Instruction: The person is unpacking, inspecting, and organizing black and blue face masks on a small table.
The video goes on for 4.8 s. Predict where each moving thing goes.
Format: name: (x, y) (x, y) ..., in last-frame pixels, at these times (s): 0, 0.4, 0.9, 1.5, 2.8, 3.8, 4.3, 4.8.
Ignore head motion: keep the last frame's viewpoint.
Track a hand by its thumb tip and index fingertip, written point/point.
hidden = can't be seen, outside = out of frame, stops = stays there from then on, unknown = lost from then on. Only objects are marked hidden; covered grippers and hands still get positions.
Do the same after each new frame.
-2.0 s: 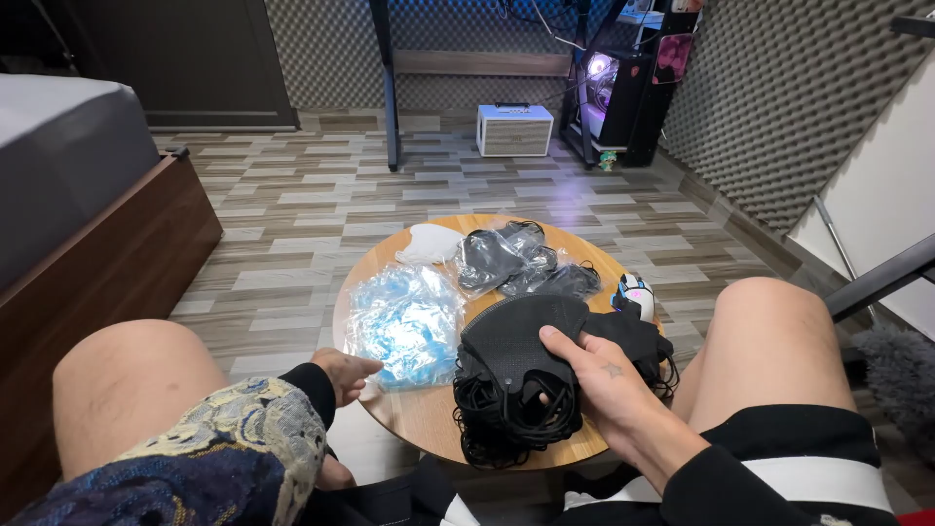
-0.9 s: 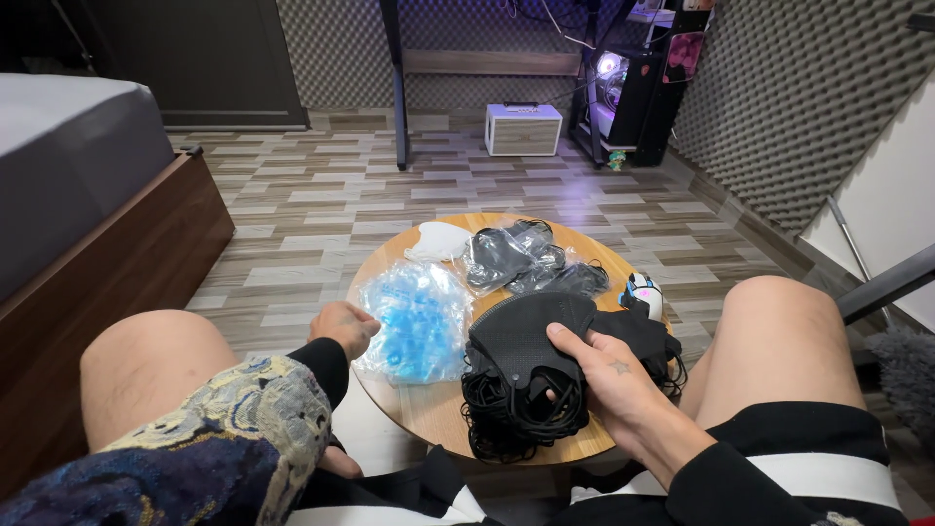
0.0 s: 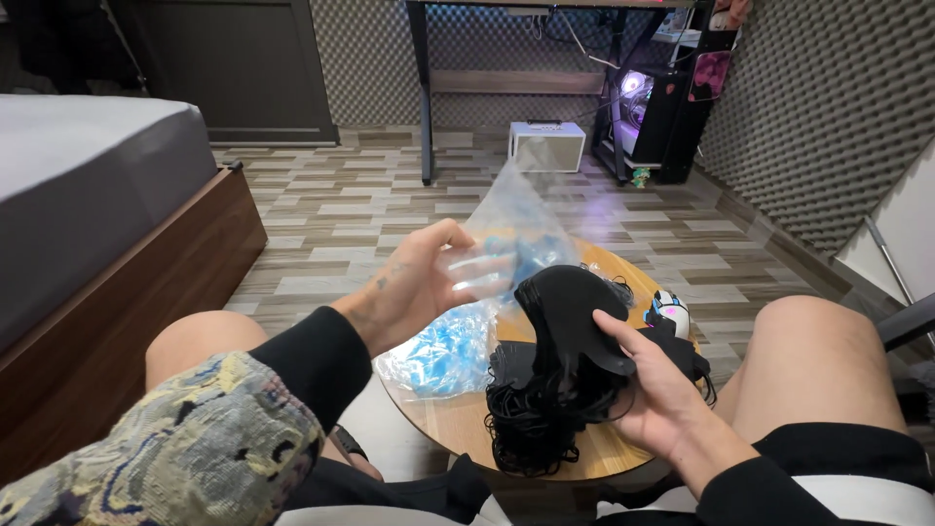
small stack of black masks: (576, 324) (556, 330) (563, 322) (588, 262) (532, 327) (535, 296) (530, 288) (511, 247)
clear plastic bag: (508, 241) (504, 272) (496, 283) (504, 309) (535, 321) (552, 296) (541, 288) (499, 244)
left hand: (473, 244)/(459, 253) (469, 243)/(475, 250) (475, 257)/(468, 263) (507, 297)/(497, 271) (543, 251)/(502, 180) (555, 289)/(538, 294) (549, 278)/(525, 284) (496, 234)/(496, 248)
right hand: (594, 316)/(569, 329) (579, 319)/(557, 323) (585, 316)/(570, 311) (598, 250)/(589, 244) (554, 310)/(551, 317) (555, 275)/(549, 289) (575, 277)/(557, 293) (613, 353)/(585, 366)

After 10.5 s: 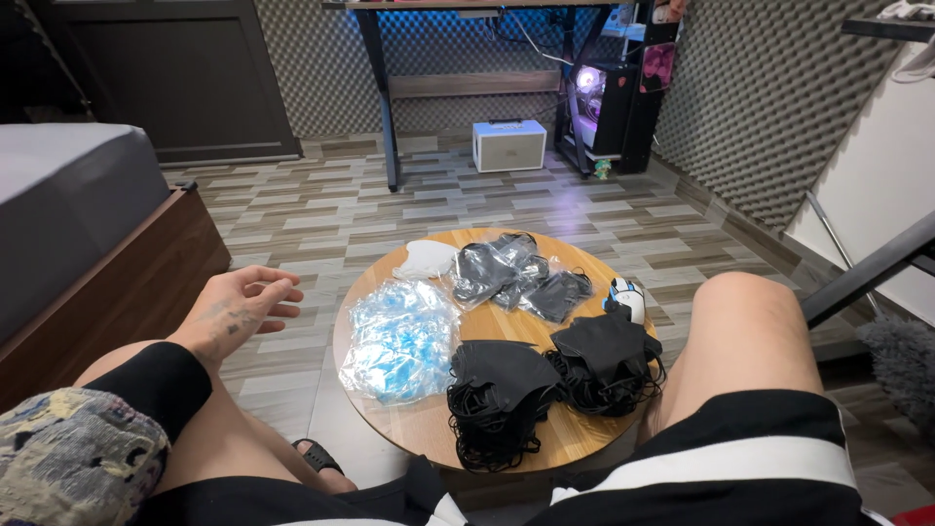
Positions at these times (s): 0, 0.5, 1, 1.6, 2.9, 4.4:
thick stack of black masks: hidden hidden (814, 249) (565, 350) (530, 319) (557, 266)
left hand: (290, 285)/(298, 282) (330, 276)/(335, 272) (504, 214)/(485, 195) (538, 313)/(501, 261) (487, 231)/(466, 260) (440, 231)/(393, 245)

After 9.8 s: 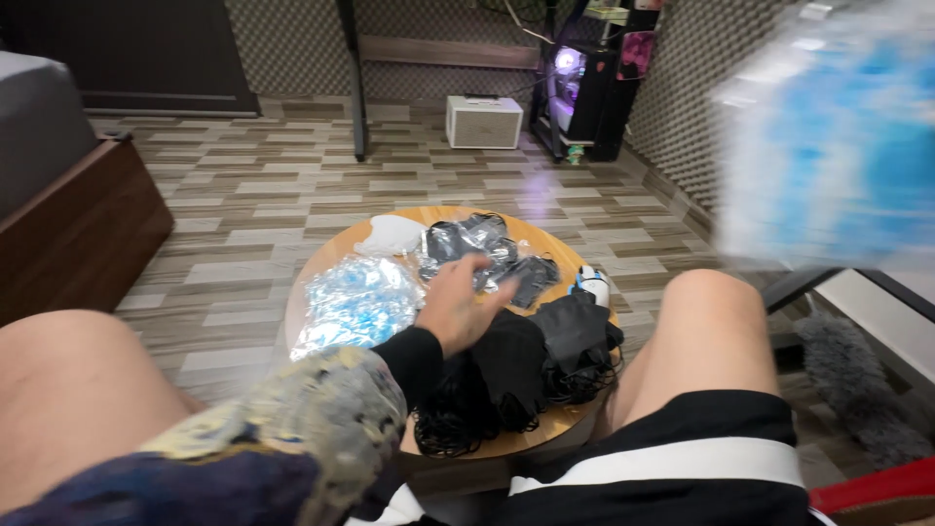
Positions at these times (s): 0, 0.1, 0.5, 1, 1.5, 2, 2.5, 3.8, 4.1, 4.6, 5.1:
stack of blue-printed plastic bags: hidden (756, 153) (487, 267) (284, 289) (308, 327) stops
single black face mask: hidden hidden hidden hidden hidden hidden (514, 353) (510, 337) (481, 307) (426, 310) (424, 310)
left hand: (518, 285)/(489, 269) (503, 216)/(517, 242) (464, 256)/(430, 244) (315, 278)/(287, 256) (385, 320)/(362, 299) (405, 314)/(394, 300) (430, 341)/(430, 330) (433, 342)/(431, 329) (454, 300)/(425, 292) (431, 288)/(435, 301) (428, 296)/(428, 307)

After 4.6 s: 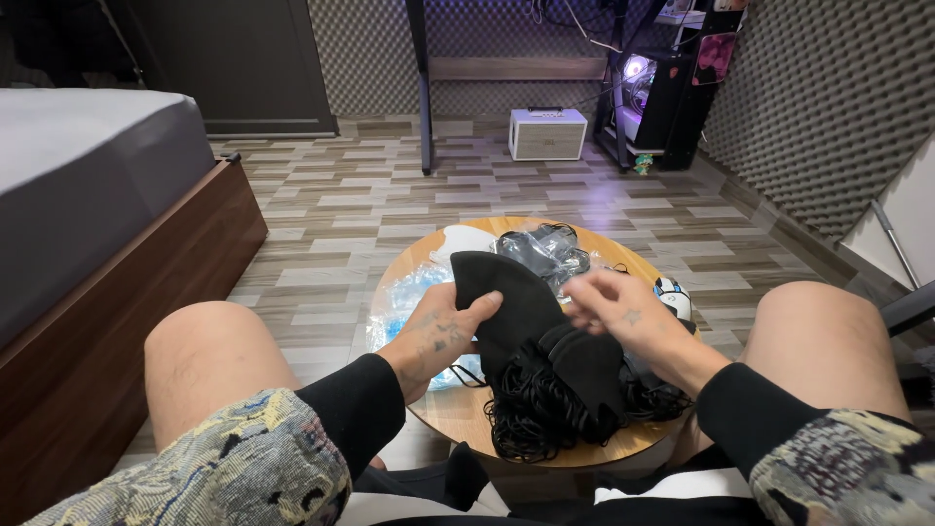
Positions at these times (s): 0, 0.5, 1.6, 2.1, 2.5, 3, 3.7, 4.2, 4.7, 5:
single black face mask: (505, 307) (503, 307) (504, 308) (495, 307) (479, 296) (505, 303) (514, 307) (485, 292) stops
single black face mask: (590, 367) (590, 367) (588, 352) (614, 298) (560, 300) (525, 297) (529, 306) (494, 292) stops
single black face mask: hidden hidden hidden hidden hidden (589, 371) (589, 371) (589, 371) (589, 371) (584, 351)
left hand: (513, 285)/(513, 299) (510, 292)/(506, 304) (513, 297)/(511, 309) (496, 285)/(496, 294) (480, 283)/(492, 299) (512, 269)/(527, 292) (518, 262)/(525, 281) (484, 262)/(484, 283) (487, 268)/(489, 289) (491, 270)/(491, 288)
right hand: (567, 287)/(565, 295) (590, 372)/(600, 336) (595, 331)/(600, 323) (640, 279)/(640, 272) (583, 276)/(581, 284) (545, 272)/(546, 269) (551, 274)/(544, 278) (606, 367)/(606, 333) (586, 366)/(589, 339) (589, 326)/(594, 320)

